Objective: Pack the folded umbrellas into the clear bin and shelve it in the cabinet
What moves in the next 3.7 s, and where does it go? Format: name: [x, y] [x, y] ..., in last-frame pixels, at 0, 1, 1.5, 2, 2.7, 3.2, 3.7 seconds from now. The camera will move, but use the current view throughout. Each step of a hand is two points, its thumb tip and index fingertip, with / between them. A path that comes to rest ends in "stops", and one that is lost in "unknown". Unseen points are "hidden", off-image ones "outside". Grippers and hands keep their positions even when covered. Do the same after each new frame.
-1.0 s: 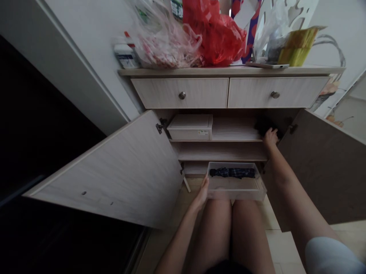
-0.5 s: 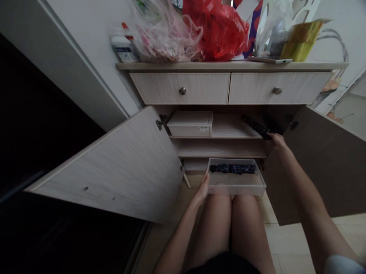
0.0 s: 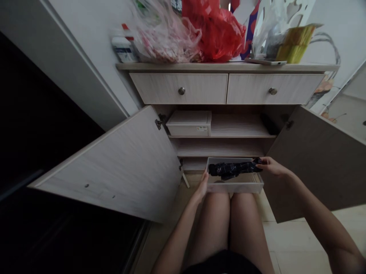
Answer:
navy folded umbrella: [269, 124] [269, 124] [267, 122] [262, 127] [237, 176] [236, 180] [236, 180]
left hand: [208, 170]/[209, 166] [208, 171]/[209, 165] [208, 170]/[209, 166] [209, 169]/[210, 166] [209, 170]/[210, 165] [209, 170]/[210, 166] [198, 150]/[194, 146]
right hand: [255, 167]/[252, 165] [255, 162]/[249, 159] [267, 132]/[271, 127] [264, 133]/[266, 130] [252, 179]/[244, 173] unknown

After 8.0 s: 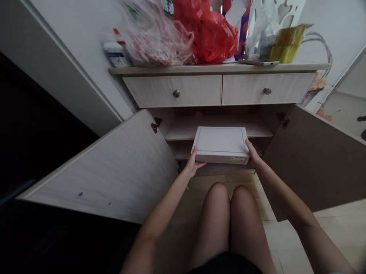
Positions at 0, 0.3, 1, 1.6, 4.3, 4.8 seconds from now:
white plastic storage box: [221, 145] [221, 134] [219, 127] [218, 122] [220, 118] [220, 118]
right wooden cabinet door: [313, 162] [313, 162] [313, 162] [313, 162] [313, 162] [305, 162]
left hand: [198, 147]/[200, 147] [207, 145]/[203, 143] [203, 136]/[199, 132] [201, 131]/[200, 130] unknown

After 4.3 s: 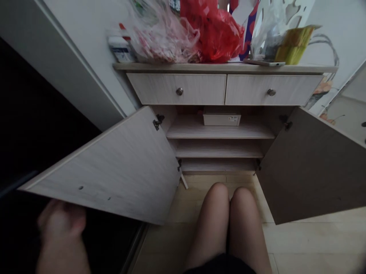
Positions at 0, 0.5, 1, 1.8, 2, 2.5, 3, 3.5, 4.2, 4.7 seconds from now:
left wooden cabinet door: hidden hidden [171, 166] [190, 147] [189, 146] [189, 141] [190, 140] [189, 140] [188, 140] [189, 146]
right wooden cabinet door: [312, 165] [306, 166] [284, 160] [258, 147] [256, 145] [255, 141] [255, 140] [256, 141] [255, 141] [258, 147]

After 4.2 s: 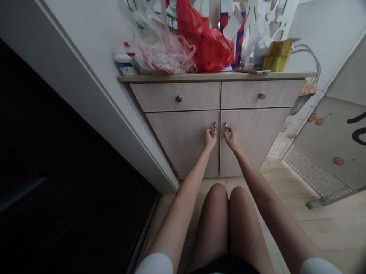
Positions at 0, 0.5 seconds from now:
left hand: [215, 132]/[214, 131] [211, 146]/[212, 146]
right hand: [225, 132]/[226, 131] [234, 145]/[234, 146]

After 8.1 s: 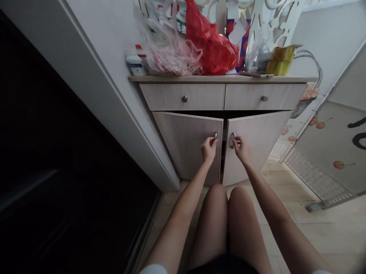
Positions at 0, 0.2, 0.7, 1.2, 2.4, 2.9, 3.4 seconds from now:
left hand: [217, 140]/[216, 140] [218, 135]/[218, 135] [219, 130]/[219, 130] [219, 129]/[219, 129] [201, 130]/[207, 144] [219, 131]/[220, 132] [218, 138]/[219, 138]
right hand: [233, 138]/[233, 140] [229, 132]/[229, 135] unknown

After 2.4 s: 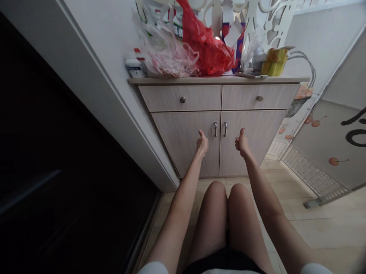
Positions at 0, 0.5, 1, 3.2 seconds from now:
left wooden cabinet door: [190, 143] [190, 143] [190, 144] [150, 168]
right wooden cabinet door: [250, 142] [248, 142] [249, 143] [295, 163]
left hand: [199, 129]/[205, 143] [216, 131]/[217, 131] [215, 137]/[217, 137] [130, 190]/[127, 190]

